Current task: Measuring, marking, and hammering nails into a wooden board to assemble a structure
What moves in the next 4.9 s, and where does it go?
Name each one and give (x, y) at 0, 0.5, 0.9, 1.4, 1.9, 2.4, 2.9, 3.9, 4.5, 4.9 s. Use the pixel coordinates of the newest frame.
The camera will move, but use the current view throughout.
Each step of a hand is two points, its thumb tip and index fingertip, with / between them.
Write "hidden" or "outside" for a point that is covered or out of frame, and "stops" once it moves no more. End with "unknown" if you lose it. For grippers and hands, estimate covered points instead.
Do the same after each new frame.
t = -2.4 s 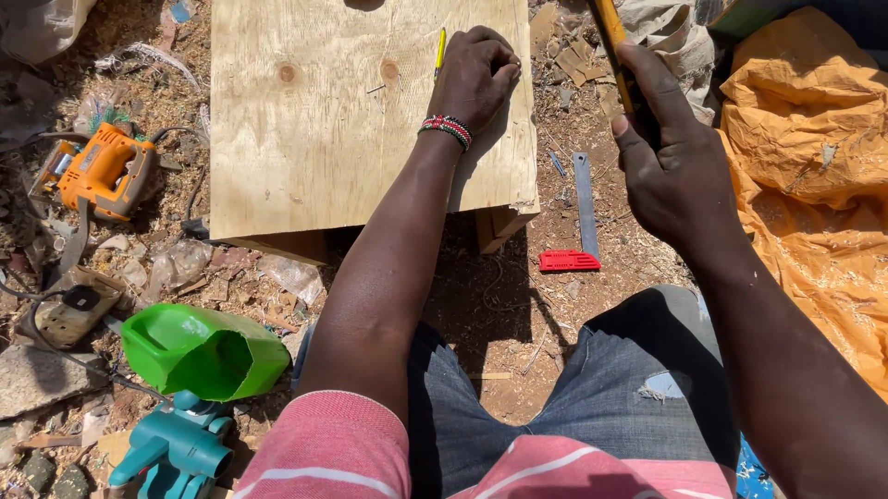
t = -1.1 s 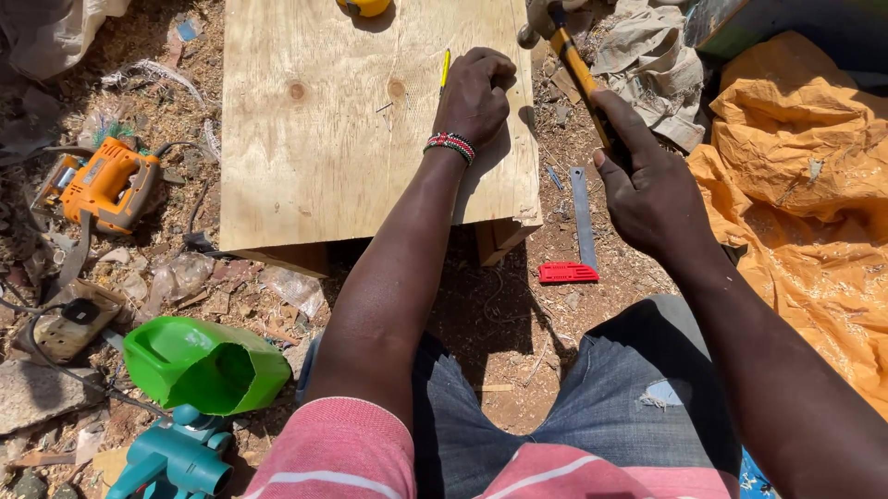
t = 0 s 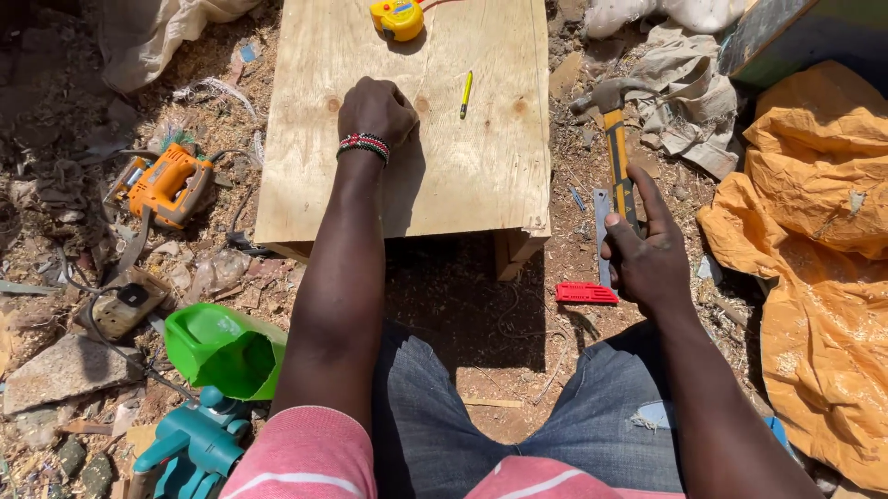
claw hammer with yellow and black handle: (617, 155) (630, 165) (630, 167) (624, 170) (622, 130) (581, 31) (573, 61) (593, 4) (570, 62) (571, 64)
left hand: (401, 121)/(406, 117) (398, 109)/(397, 111) (398, 76)/(402, 67) (514, 67)/(520, 60) (526, 70)/(526, 69) (526, 74)/(524, 75) (526, 76)/(524, 74) (506, 79)/(525, 70) stops
right hand: (612, 214)/(632, 164) (619, 209)/(647, 163) (619, 215)/(649, 168) (627, 217)/(647, 171) (620, 195)/(637, 136) (603, 104)/(594, 33) (599, 129)/(591, 73) (610, 97)/(614, 23) (591, 120)/(585, 66) (590, 137)/(586, 79)

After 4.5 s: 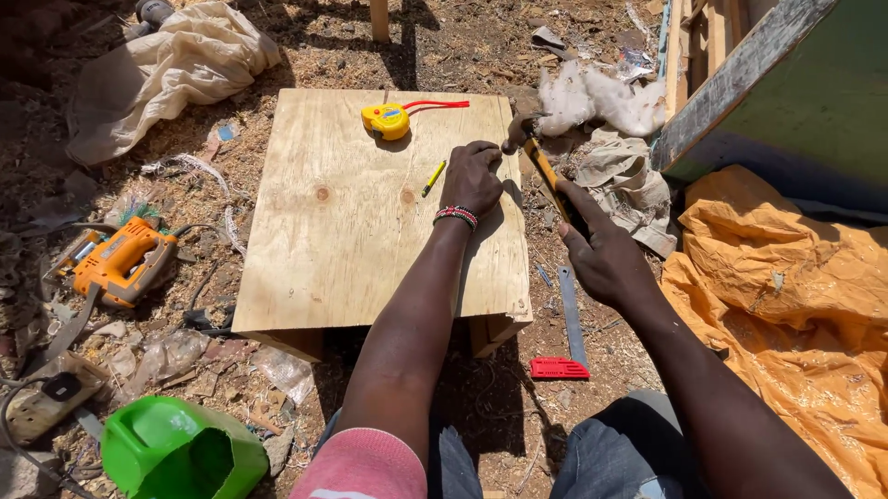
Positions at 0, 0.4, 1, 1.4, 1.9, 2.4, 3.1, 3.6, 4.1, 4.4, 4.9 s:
claw hammer with yellow and black handle: (545, 172) (546, 173) (543, 214) (556, 233) (610, 217) (626, 207) (600, 162) (555, 125) (549, 130) (553, 123) (549, 134)
left hand: (484, 178)/(502, 169) (485, 178)/(503, 167) (470, 158)/(480, 141) (399, 227)/(382, 227) (404, 226)/(382, 229) (463, 154)/(464, 146) (494, 144)/(493, 139) (498, 144)/(496, 139) (502, 143)/(496, 144) stops
right hand: (567, 220)/(558, 176) (566, 234)/(558, 185) (558, 274)/(553, 225) (568, 292)/(565, 242) (580, 266)/(609, 224) (599, 246)/(630, 214) (595, 213)/(611, 170) (578, 167)/(567, 129) (561, 173)/(556, 135) (568, 175)/(563, 132) (569, 178)/(559, 142)

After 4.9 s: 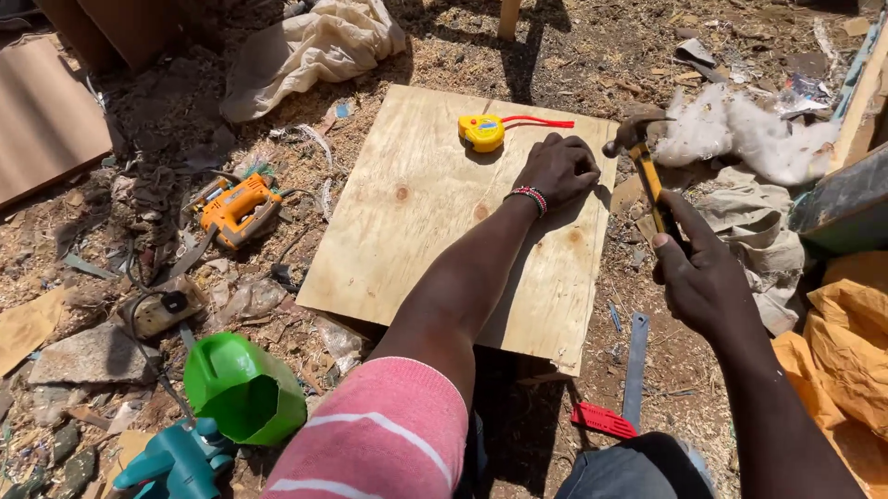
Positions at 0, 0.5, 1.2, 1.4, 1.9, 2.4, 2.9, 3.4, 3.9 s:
claw hammer with yellow and black handle: (651, 183) (684, 147) (675, 163) (638, 197) (667, 232) (700, 331) (684, 323) (681, 317) (698, 323)
yellow tape measure with red strap: (481, 133) (481, 133) (481, 133) (481, 133) (481, 133) (473, 117) (473, 128) stops
left hand: (597, 175)/(591, 176) (581, 172)/(594, 164) (570, 161)/(595, 141) (564, 151)/(590, 134) (567, 157)/(577, 138) (489, 172)/(494, 170) (500, 233)/(493, 221) (542, 198)/(537, 203) (588, 145)/(600, 137)
right hand: (662, 238)/(661, 193) (692, 216)/(698, 167) (681, 221)/(687, 172) (656, 252)/(652, 211) (664, 293)/(681, 260) (665, 352)/(672, 359) (654, 347)/(658, 344) (645, 345)/(649, 340) (667, 343)/(670, 343)

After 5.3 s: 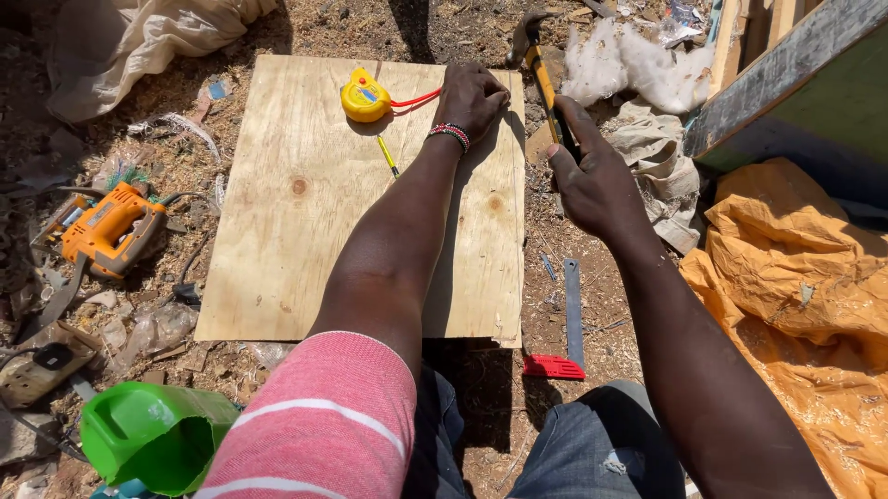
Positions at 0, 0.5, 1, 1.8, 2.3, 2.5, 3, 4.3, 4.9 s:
claw hammer with yellow and black handle: (547, 90) (546, 94) (590, 24) (540, 93) (531, 131) (505, 143) (429, 177) (402, 195) (402, 195)
left hand: (506, 94)/(504, 98) (504, 97)/(502, 100) (488, 100)/(501, 92) (492, 88)/(496, 65) (492, 92)/(494, 80) (468, 104)/(445, 77) (394, 121)/(401, 93) (423, 85)/(418, 87) (486, 57)/(473, 88)
right hand: (555, 150)/(557, 97) (559, 150)/(559, 100) (588, 110)/(608, 43) (551, 163)/(548, 109) (544, 192)/(539, 141) (493, 221)/(501, 158) (406, 259)/(408, 210) unknown

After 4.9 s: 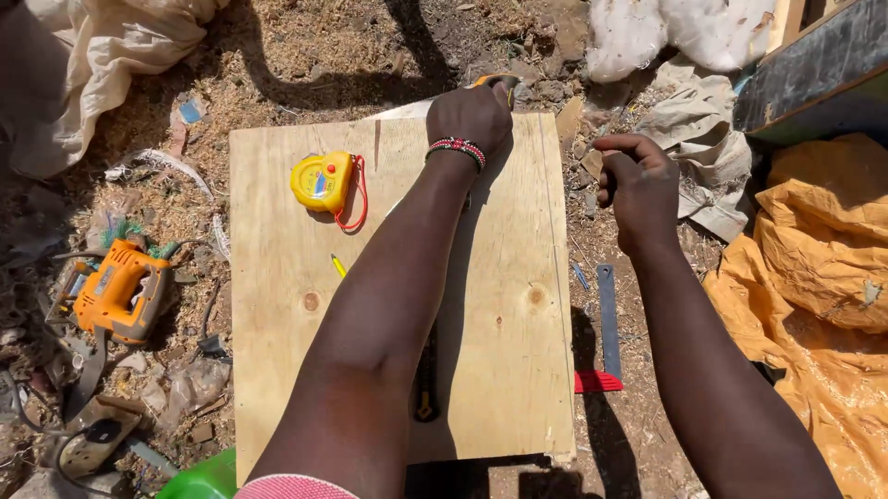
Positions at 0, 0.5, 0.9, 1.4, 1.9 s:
hand saw with orange and black handle: (423, 108) (423, 108) (423, 108) (463, 130) (669, 24)
left hand: (507, 91)/(491, 121) (488, 88)/(484, 92) (497, 99)/(497, 99) (499, 98)/(500, 94) (506, 84)/(501, 91)
right hand: (612, 161)/(600, 149) (568, 117)/(565, 118) (501, 126)/(497, 114) (516, 155)/(526, 155) (675, 114)/(671, 87)

